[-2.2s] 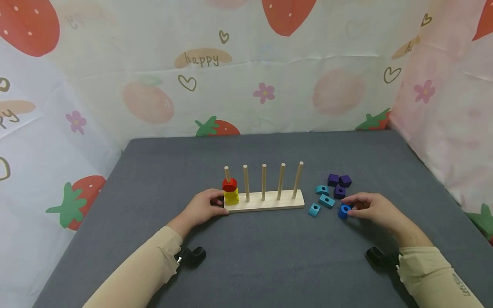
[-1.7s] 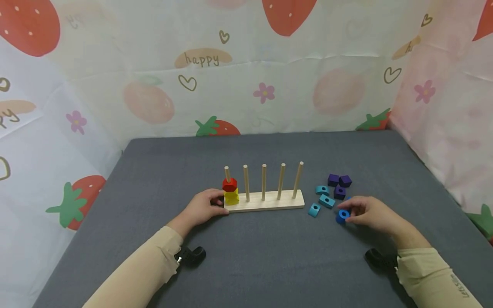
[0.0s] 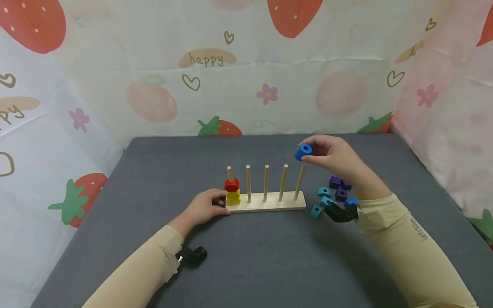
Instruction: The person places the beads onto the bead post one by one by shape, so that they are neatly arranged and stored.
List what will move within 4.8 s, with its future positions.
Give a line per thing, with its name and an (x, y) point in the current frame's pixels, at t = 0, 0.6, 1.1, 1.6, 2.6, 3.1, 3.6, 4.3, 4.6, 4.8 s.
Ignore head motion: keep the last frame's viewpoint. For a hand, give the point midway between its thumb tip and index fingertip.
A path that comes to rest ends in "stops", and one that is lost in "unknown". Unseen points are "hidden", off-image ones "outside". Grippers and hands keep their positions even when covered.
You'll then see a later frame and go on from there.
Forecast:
blue cylindrical bead: (303, 152) (263, 154) (249, 159) (245, 162) (248, 167) (248, 170) (249, 177) (250, 193) stops
right hand: (293, 154) (256, 156) (243, 161) (243, 162) (243, 169) (245, 170) (247, 176) (247, 191) stops

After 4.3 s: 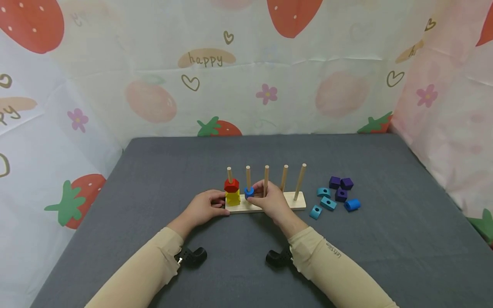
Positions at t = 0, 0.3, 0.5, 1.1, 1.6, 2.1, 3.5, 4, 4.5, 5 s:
right hand: (247, 191) (247, 193) (248, 193) (248, 193) (249, 185) (254, 164) (342, 182) (342, 197) (337, 204) (337, 201)

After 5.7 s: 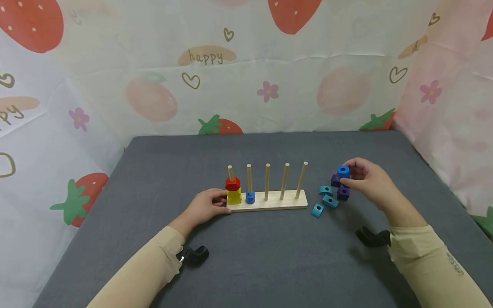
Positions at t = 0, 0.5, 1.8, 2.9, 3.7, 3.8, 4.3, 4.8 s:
blue cylindrical bead: (344, 173) (320, 153) (248, 158) (249, 166) (250, 175) (250, 177) (250, 184) (250, 190)
right hand: (330, 174) (309, 156) (244, 159) (244, 164) (248, 172) (248, 174) (248, 182) (248, 187)

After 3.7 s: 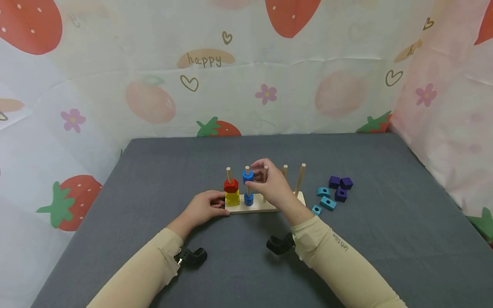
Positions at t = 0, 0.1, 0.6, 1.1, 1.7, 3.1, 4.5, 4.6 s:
blue cylindrical bead: (248, 177) (248, 179) (248, 186) (249, 192) stops
right hand: (246, 174) (246, 176) (246, 184) (247, 189) (248, 184) (308, 161) (320, 200) (319, 202)

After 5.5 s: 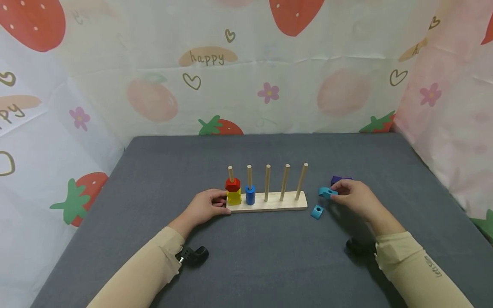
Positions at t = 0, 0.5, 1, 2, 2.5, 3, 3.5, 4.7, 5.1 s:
teal rectangular bead: (330, 193) (323, 155) (291, 154) (267, 164) (268, 167) (268, 174) (267, 184) (266, 198) (266, 198)
right hand: (322, 191) (314, 156) (286, 154) (265, 163) (265, 165) (267, 171) (267, 182) (267, 192) (268, 186)

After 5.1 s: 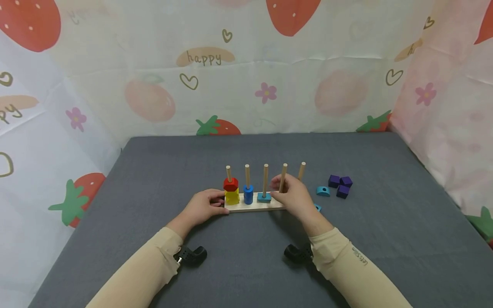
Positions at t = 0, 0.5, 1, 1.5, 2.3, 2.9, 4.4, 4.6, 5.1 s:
teal rectangular bead: (318, 207) (318, 207) (318, 207) (318, 207) (318, 207) (316, 212) (318, 151) (303, 150) (275, 156)
right hand: (266, 185) (270, 168) (284, 152) (314, 158) (309, 198) (307, 207) (307, 152) (296, 151) (269, 157)

